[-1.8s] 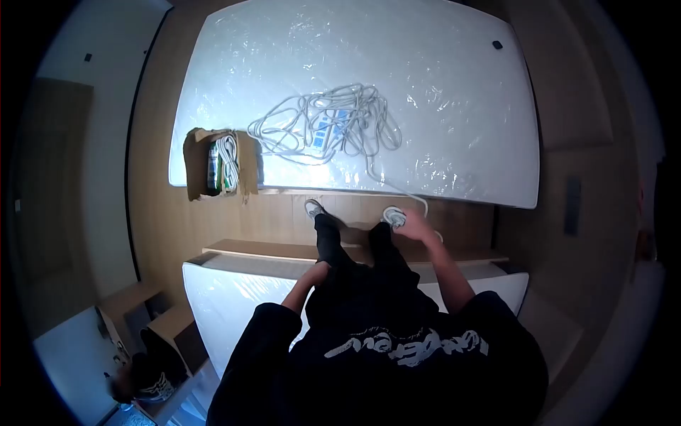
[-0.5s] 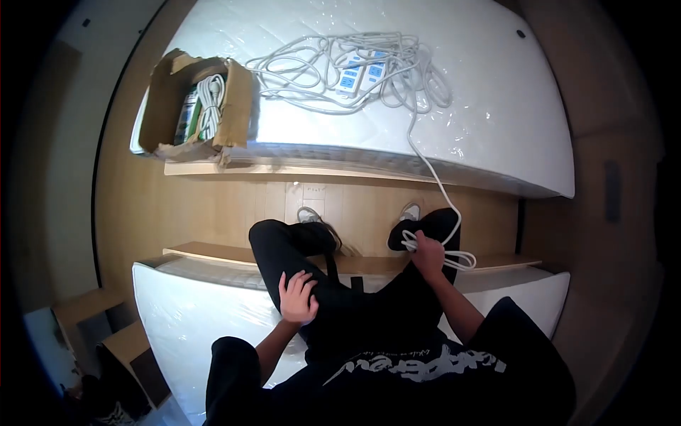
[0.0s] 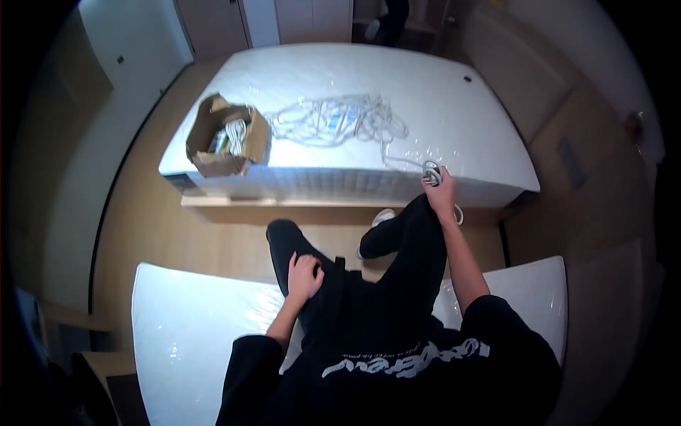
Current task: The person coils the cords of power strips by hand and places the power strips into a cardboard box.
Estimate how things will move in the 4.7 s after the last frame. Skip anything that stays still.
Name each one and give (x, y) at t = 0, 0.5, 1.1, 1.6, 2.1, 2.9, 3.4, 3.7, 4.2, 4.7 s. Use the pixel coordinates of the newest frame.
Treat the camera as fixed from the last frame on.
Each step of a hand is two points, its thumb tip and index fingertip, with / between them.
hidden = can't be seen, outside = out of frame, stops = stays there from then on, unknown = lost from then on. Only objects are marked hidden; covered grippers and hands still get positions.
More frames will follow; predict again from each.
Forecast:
white power strip cord: (434, 179) (452, 157) (429, 155) (375, 131) (368, 127) (364, 117) (352, 113) (372, 95) (339, 119) (342, 126)
left hand: (320, 268)/(318, 264) (378, 211)/(380, 213) (395, 97)/(403, 107) (349, 116)/(355, 125) (336, 130)/(321, 130) (361, 134)/(358, 138) (336, 100)/(344, 115) (345, 84)/(345, 90) (339, 86)/(318, 86) (321, 91)/(326, 95)
right hand: (423, 177)/(432, 170) (448, 135)/(454, 135) (429, 126)/(433, 129) (376, 100)/(378, 103) (357, 90)/(351, 90) (384, 100)/(400, 103) (363, 123)/(363, 119) (364, 102)/(364, 112) (344, 134)/(347, 133) (343, 138)/(344, 132)

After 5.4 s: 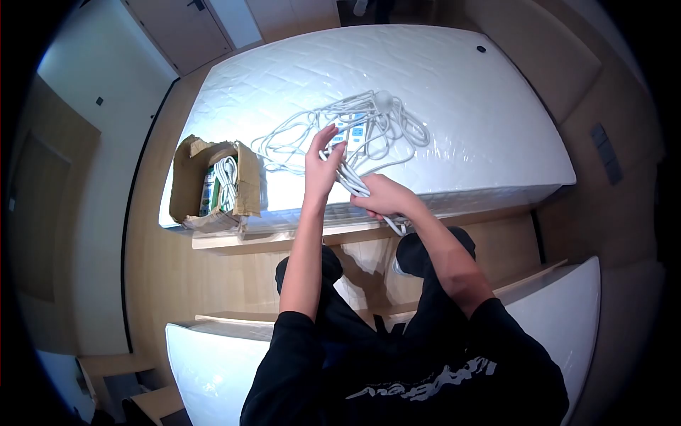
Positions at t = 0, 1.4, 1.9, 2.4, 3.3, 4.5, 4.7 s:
white power strip cord: (353, 183) (432, 147) (386, 161) (374, 170) (353, 183) (338, 202) (334, 202)
left hand: (342, 146)/(340, 135) (347, 155)/(369, 159) (350, 150)/(373, 146) (358, 157)/(359, 146) (365, 162)/(361, 157) (324, 151)/(338, 164) (315, 149)/(331, 160)
right hand: (354, 202)/(360, 200) (416, 158)/(419, 173) (377, 159)/(370, 164) (362, 185)/(358, 181) (357, 210)/(360, 201) (375, 154)/(372, 134) (368, 150)/(367, 161)

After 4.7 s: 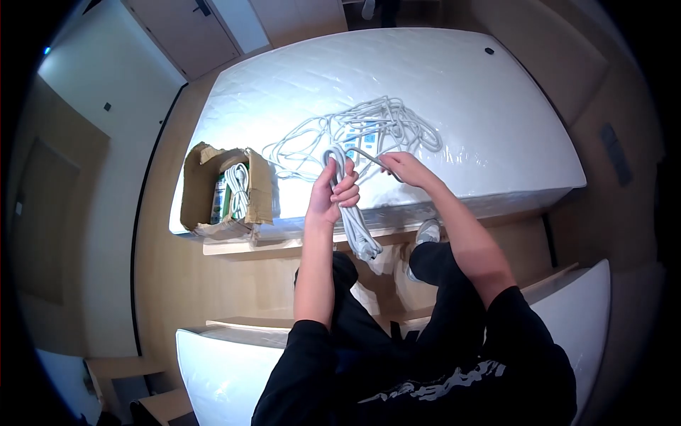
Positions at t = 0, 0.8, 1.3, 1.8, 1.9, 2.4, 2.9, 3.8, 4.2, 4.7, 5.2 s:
white power strip cord: (349, 211) (354, 196) (349, 189) (366, 146) (405, 136) (398, 160) (383, 184) (391, 203) (389, 206) (387, 216) (364, 209)
left hand: (330, 158)/(346, 169) (368, 165)/(368, 165) (328, 152)/(331, 171) (320, 151)/(339, 145) (343, 163)/(356, 164) (353, 157)/(369, 153) (352, 164)/(380, 169) (381, 176)/(385, 173) (380, 177)/(383, 173) (390, 174)/(390, 176) (384, 175)/(373, 172)
right hand: (382, 157)/(381, 168) (369, 186)/(372, 186) (354, 215)/(363, 182) (366, 171)/(371, 166) (387, 156)/(386, 157) (388, 166)/(385, 174) (372, 188)/(366, 197) (383, 214)/(377, 214) (379, 220)/(374, 221) (379, 223)/(381, 232) (349, 232)/(347, 231)

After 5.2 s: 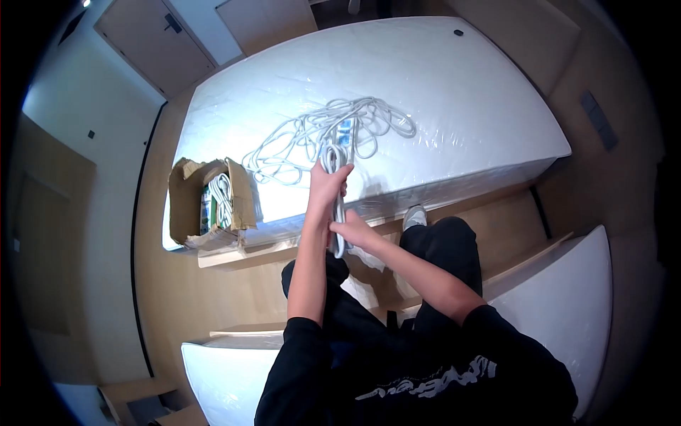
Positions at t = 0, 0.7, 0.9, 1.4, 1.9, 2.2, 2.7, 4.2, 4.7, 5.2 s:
white power strip cord: (337, 202) (256, 16) (284, 121) (308, 165) (312, 187) (310, 194) (308, 190) (317, 184) (377, 127) (361, 142)
left hand: (351, 166)/(342, 165) (282, 12)/outside (309, 117)/(302, 98) (320, 165)/(322, 142) (302, 156)/(300, 131) (281, 166)/(298, 135) (289, 156)/(283, 151) (283, 154)/(295, 139) (346, 163)/(368, 172) (334, 151)/(343, 141)
right hand: (326, 226)/(325, 226) (357, 176)/(371, 150) (389, 111)/(416, 75) (357, 126)/(353, 112) (328, 177)/(316, 150) (323, 187)/(320, 172) (321, 225)/(324, 210) (328, 222)/(326, 216) (365, 170)/(368, 162) (357, 171)/(354, 169)

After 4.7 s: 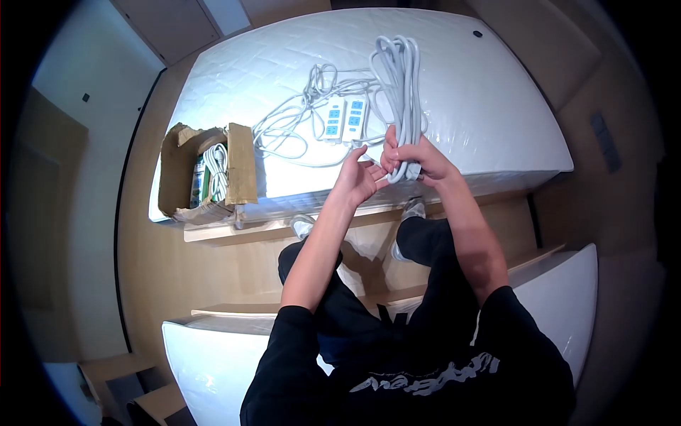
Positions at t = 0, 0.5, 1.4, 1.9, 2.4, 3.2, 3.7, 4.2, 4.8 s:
white power strip cord: (404, 112) (385, 125) (352, 165) (351, 184) (341, 168) (353, 161) (350, 156) (403, 112) (401, 125)
left hand: (363, 144)/(382, 157) (353, 130)/(362, 121) (344, 133)/(351, 138) (364, 169)/(375, 166) (348, 140)/(350, 141) (364, 143)/(359, 141) (355, 140)/(352, 138) (357, 138)/(369, 148) (350, 135)/(368, 132)
right hand: (393, 154)/(396, 147) (379, 154)/(376, 151) (356, 202)/(356, 192) (394, 135)/(397, 115) (361, 147)/(362, 152) (353, 183)/(366, 151) (352, 192)/(374, 141) (385, 126)/(387, 118) (388, 137)/(387, 130)

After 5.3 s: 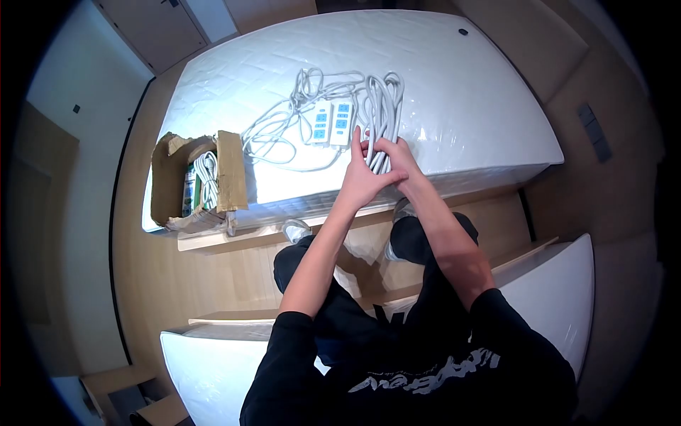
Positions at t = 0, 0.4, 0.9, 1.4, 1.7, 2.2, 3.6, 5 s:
white power strip cord: (383, 122) (384, 128) (404, 145) (409, 154) (408, 160) (410, 171) (406, 181) (416, 149)
left hand: (403, 173)/(357, 132) (386, 181)/(360, 139) (394, 194)/(390, 157) (414, 182)/(408, 175) (403, 163)/(410, 172) (417, 204)/(422, 191) (382, 147)/(392, 145) (418, 190)/(410, 174)
right hand: (375, 144)/(366, 140) (373, 128)/(371, 127) (419, 105)/(399, 105) (420, 105)/(400, 109) (423, 107)/(397, 115) (406, 121)/(396, 123) (392, 182)/(386, 160) (406, 136)/(407, 135)

